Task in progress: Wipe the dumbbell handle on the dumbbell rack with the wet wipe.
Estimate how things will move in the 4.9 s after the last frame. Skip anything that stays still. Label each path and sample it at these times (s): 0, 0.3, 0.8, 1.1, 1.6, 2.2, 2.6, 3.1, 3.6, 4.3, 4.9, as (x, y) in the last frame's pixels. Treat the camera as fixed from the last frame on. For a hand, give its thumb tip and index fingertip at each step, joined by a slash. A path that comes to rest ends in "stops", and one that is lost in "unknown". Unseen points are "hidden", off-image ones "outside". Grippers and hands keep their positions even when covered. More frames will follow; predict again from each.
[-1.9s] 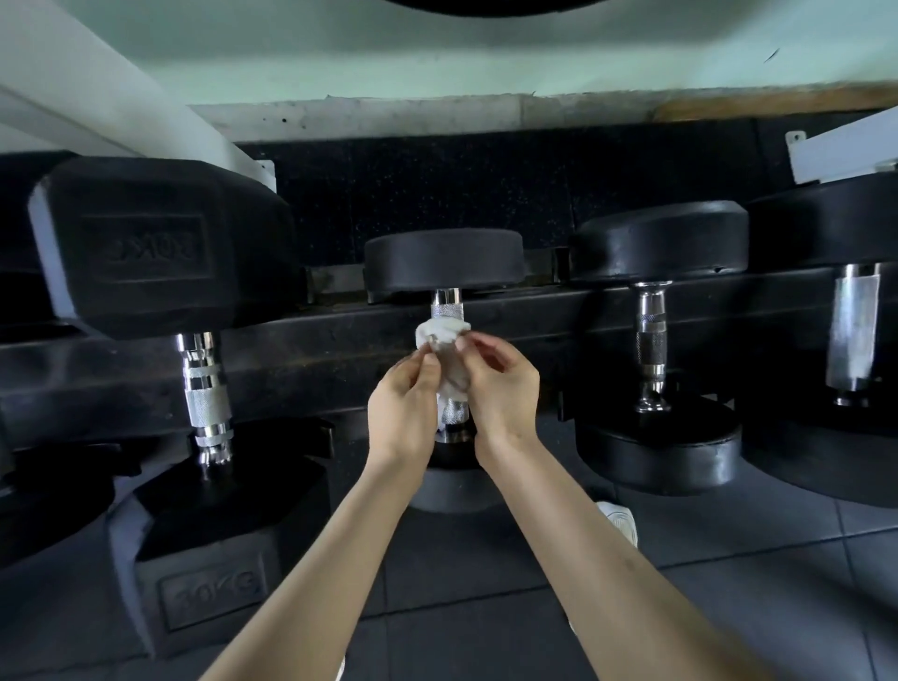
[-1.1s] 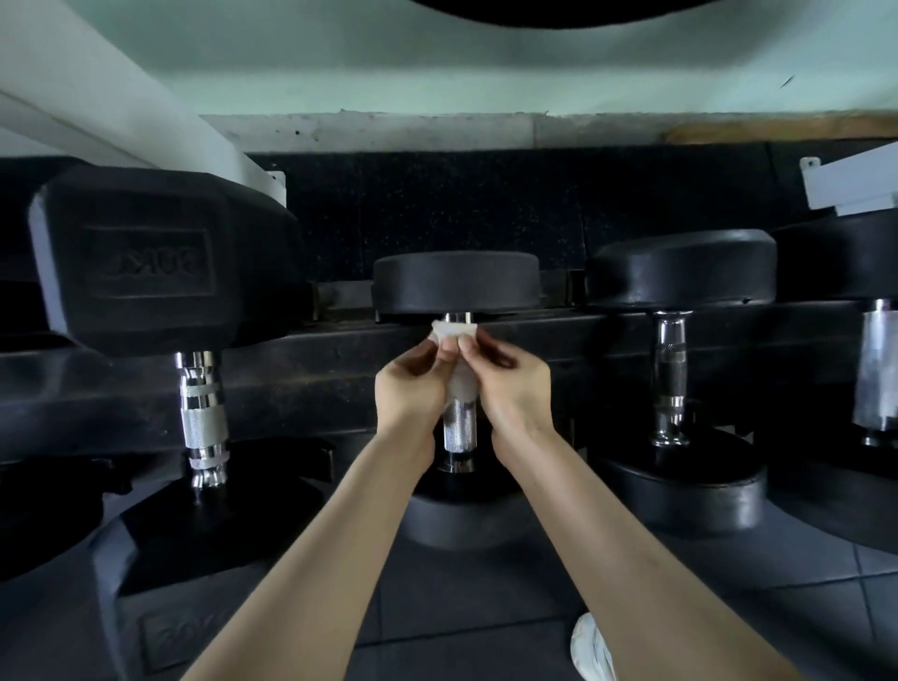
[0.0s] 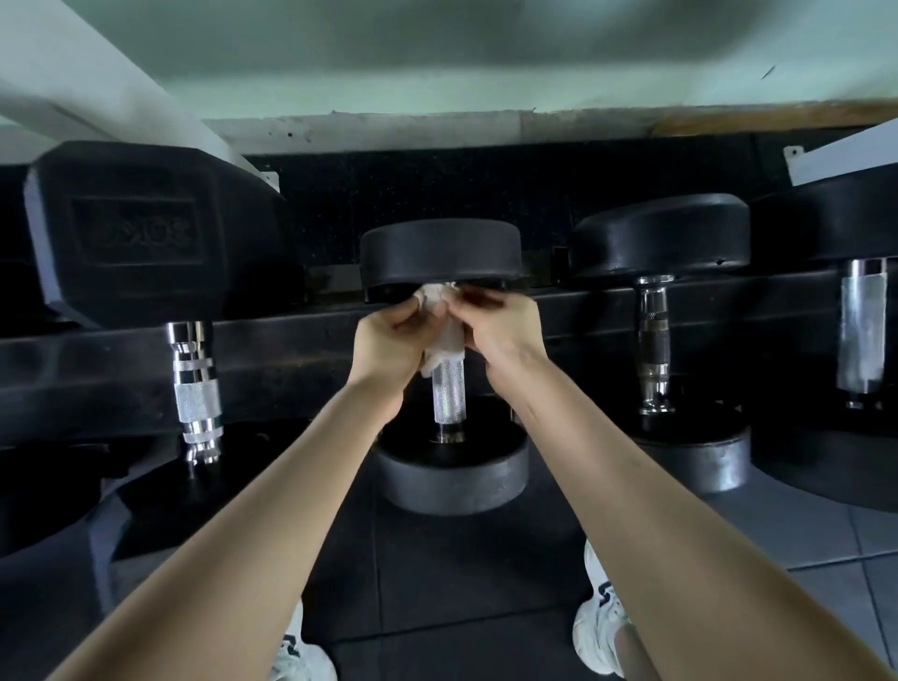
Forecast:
white wet wipe: (441, 326) (444, 378) (444, 394) (439, 372) (435, 352) (438, 324) (435, 344) (439, 400) (214, 518) (89, 542) (191, 399)
left hand: (442, 306)/(445, 305) (452, 379)/(445, 369) (460, 419)/(452, 380) (461, 400)/(448, 362) (465, 366)/(410, 320) (449, 327)/(447, 312) (462, 359)/(459, 341) (432, 410)/(426, 369) (187, 475)/(195, 421) (79, 470)/(86, 484) (146, 392)/(160, 382)
right hand: (438, 296)/(442, 290) (441, 364)/(443, 356) (439, 417)/(452, 391) (442, 389)/(455, 362) (440, 356)/(459, 331) (444, 323)/(456, 312) (433, 340)/(447, 334) (467, 416)/(477, 401) (260, 499)/(281, 459) (4, 527)/(63, 442) (234, 385)/(237, 387)

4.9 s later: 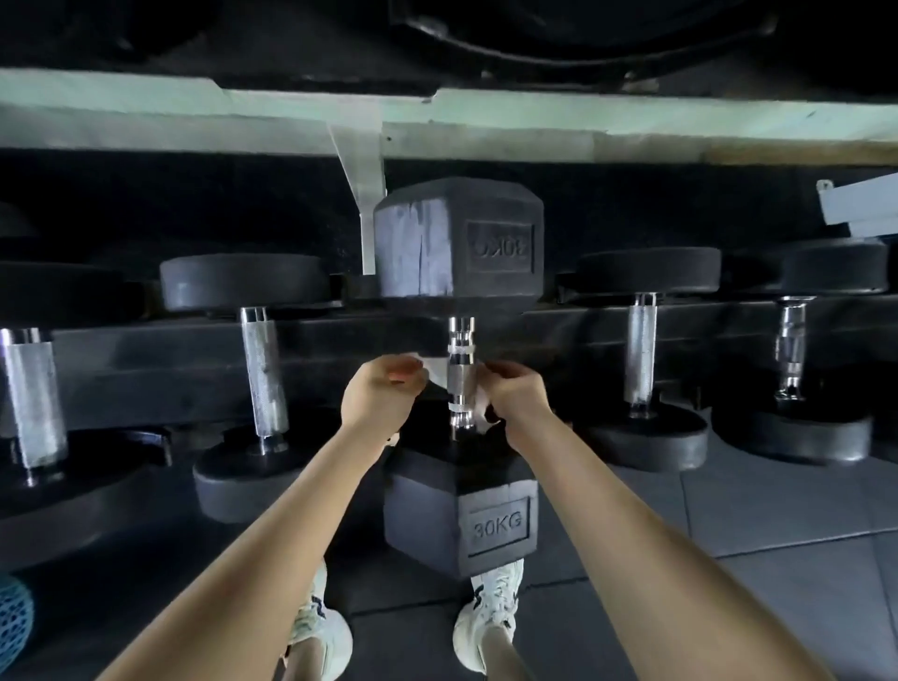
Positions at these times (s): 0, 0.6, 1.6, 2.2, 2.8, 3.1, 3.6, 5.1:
white wet wipe: (446, 376) (477, 379) (485, 388) (457, 379) (459, 370) (457, 347) stops
left hand: (423, 369)/(422, 362) (433, 362)/(428, 377) (481, 368)/(448, 360) (447, 372)/(445, 367) (453, 370)/(451, 362) (454, 327)/(452, 326) (459, 331)/(452, 332) (458, 321)/(445, 325)
right hand: (477, 366)/(476, 369) (487, 386)/(480, 360) (523, 387)/(515, 367) (474, 370)/(475, 339) (460, 363)/(461, 376) (459, 324)/(459, 335) (458, 332)/(459, 337) (453, 322)/(457, 328)

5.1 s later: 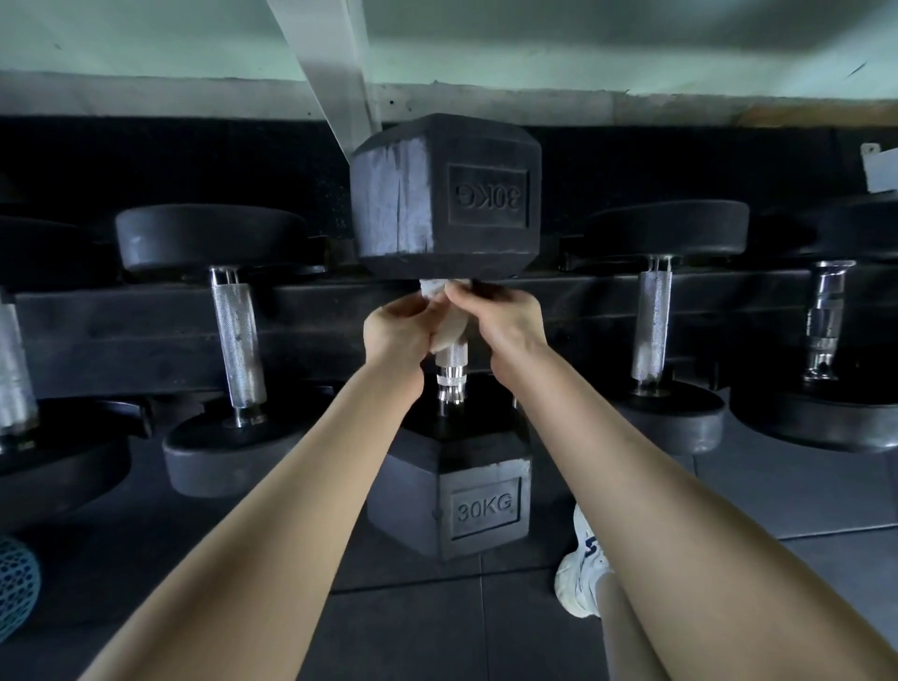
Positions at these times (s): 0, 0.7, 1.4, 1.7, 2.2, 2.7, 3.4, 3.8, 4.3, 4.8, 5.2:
white wet wipe: (446, 312) (448, 392) (447, 314) (446, 326) (534, 334) (444, 351) (445, 325) (441, 361) (424, 398) (252, 414) (306, 348)
left hand: (447, 285)/(435, 291) (460, 400)/(438, 403) (446, 289)/(438, 292) (443, 303)/(435, 305) (402, 332)/(401, 313) (441, 355)/(431, 342) (447, 284)/(448, 286) (449, 327)/(446, 343) (401, 385)/(407, 390) (99, 406)/(119, 403) (186, 355)/(197, 345)
right hand: (441, 286)/(445, 294) (438, 397)/(450, 397) (442, 289)/(448, 291) (443, 310)/(447, 308) (554, 313)/(552, 307) (472, 352)/(456, 318) (446, 287)/(446, 291) (440, 340)/(459, 359) (434, 397)/(454, 414) (290, 387)/(297, 424) (323, 321)/(322, 323)

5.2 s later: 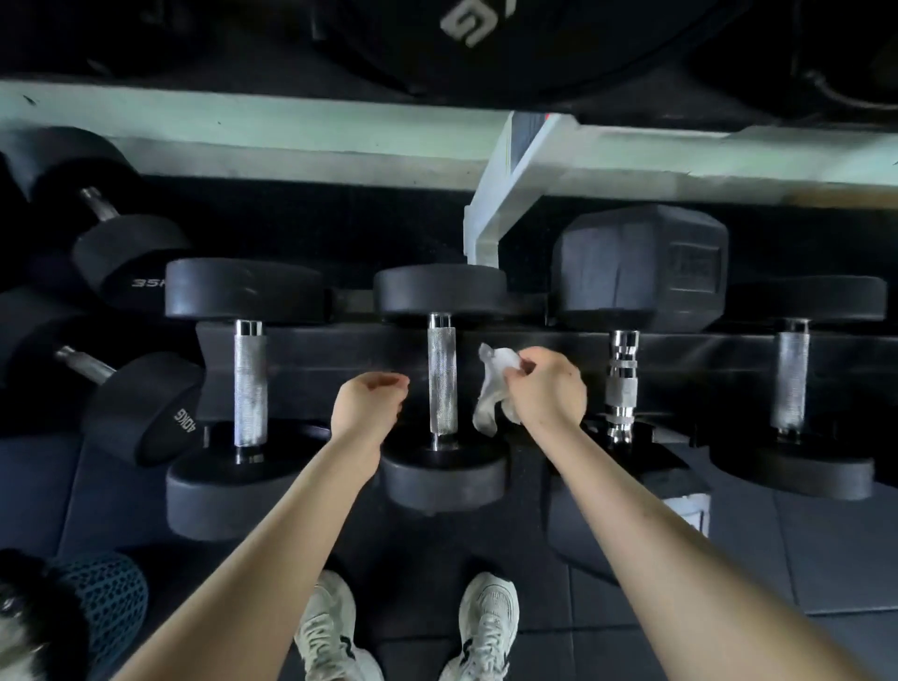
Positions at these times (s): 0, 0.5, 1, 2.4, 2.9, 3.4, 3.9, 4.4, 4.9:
white wet wipe: (495, 385) (438, 389) (450, 387) (432, 391) (439, 394) (441, 389) (441, 379) (436, 389) (442, 361)
left hand: (400, 385)/(410, 377) (427, 389)/(429, 382) (426, 368)/(418, 385) (426, 373)/(427, 394) (409, 377)/(416, 379) (434, 378)/(438, 375) (436, 357)/(430, 357) (439, 373)/(432, 352) (435, 337)/(433, 324)
right hand: (515, 361)/(509, 363) (456, 381)/(446, 380) (462, 381)/(480, 393) (447, 391)/(442, 360) (448, 369)/(449, 388) (440, 373)/(440, 376) (438, 355)/(438, 357) (436, 370)/(439, 374) (443, 334)/(438, 341)

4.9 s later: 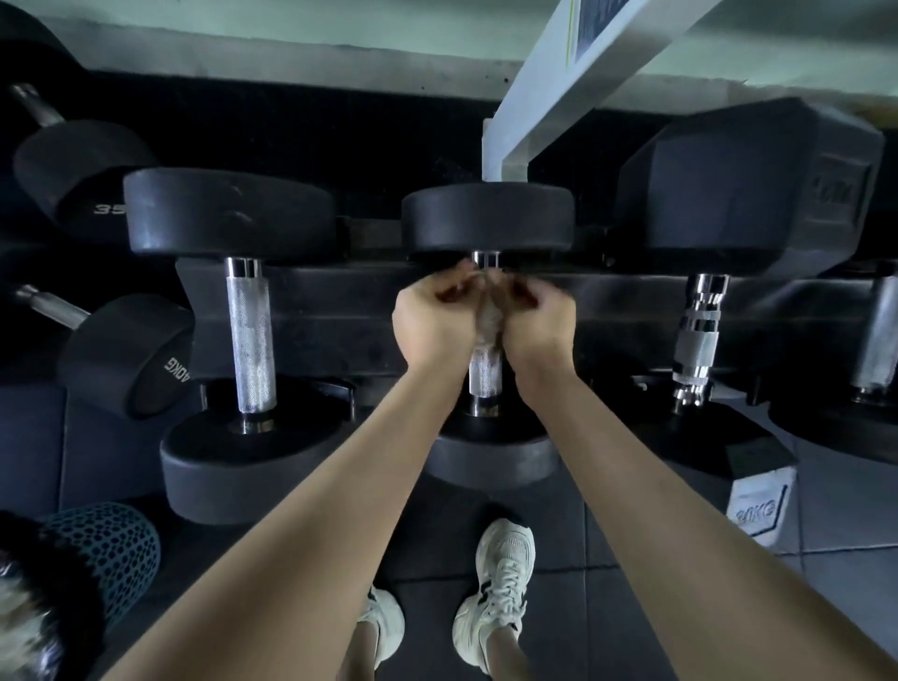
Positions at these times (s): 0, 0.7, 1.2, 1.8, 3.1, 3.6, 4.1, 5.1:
white wet wipe: (487, 312) (472, 288) (479, 333) (483, 387) (483, 305) (481, 320) (491, 367) (276, 465)
left hand: (479, 283)/(476, 266) (469, 264)/(478, 269) (484, 321)/(468, 354) (492, 405)/(459, 396) (481, 304)/(474, 327) (493, 328)/(463, 357) (457, 369)/(448, 373) (222, 462)/(229, 432)
right hand: (488, 278)/(484, 288) (487, 270)/(474, 287) (483, 316)/(486, 325) (481, 401)/(494, 397) (484, 305)/(489, 309) (491, 326)/(491, 334) (524, 363)/(522, 389) (293, 475)/(313, 413)

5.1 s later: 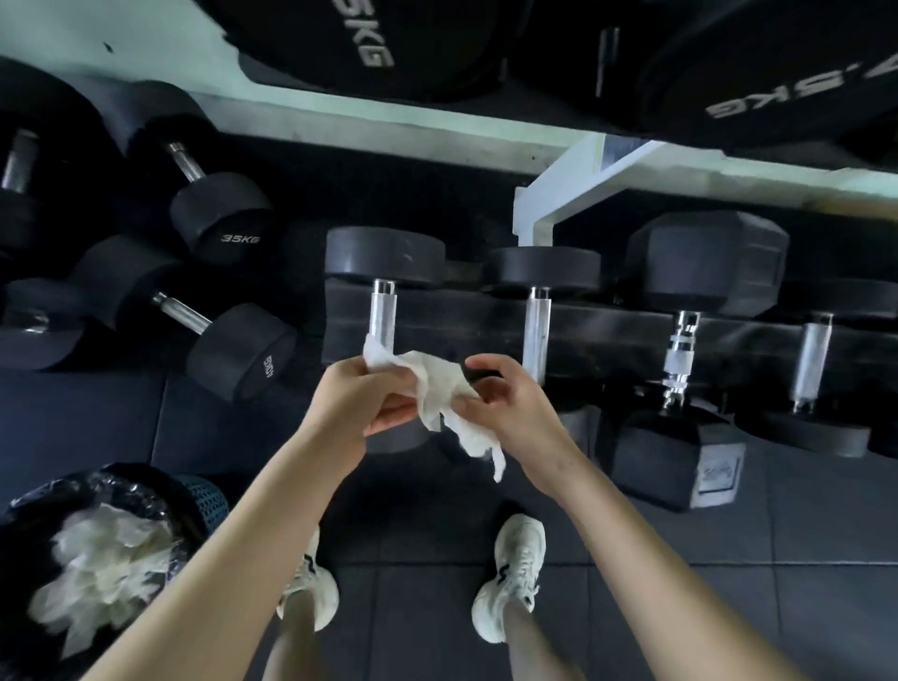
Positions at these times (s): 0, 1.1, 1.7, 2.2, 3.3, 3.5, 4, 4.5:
white wet wipe: (441, 395) (413, 344) (390, 341) (384, 340) (363, 338) (373, 336) stops
left hand: (414, 389)/(414, 375) (319, 335)/(330, 322) (367, 319)/(362, 320) (341, 338)/(348, 332) (344, 330)/(361, 320) (358, 315)/(373, 331) (370, 304)/(377, 313) (380, 319)/(382, 321)
right hand: (452, 400)/(460, 368) (417, 329)/(413, 329) (396, 344)/(386, 326) (438, 342)/(430, 348) (371, 341)/(345, 311) (405, 322)/(394, 310) (377, 311)/(376, 310) (382, 318)/(378, 323)

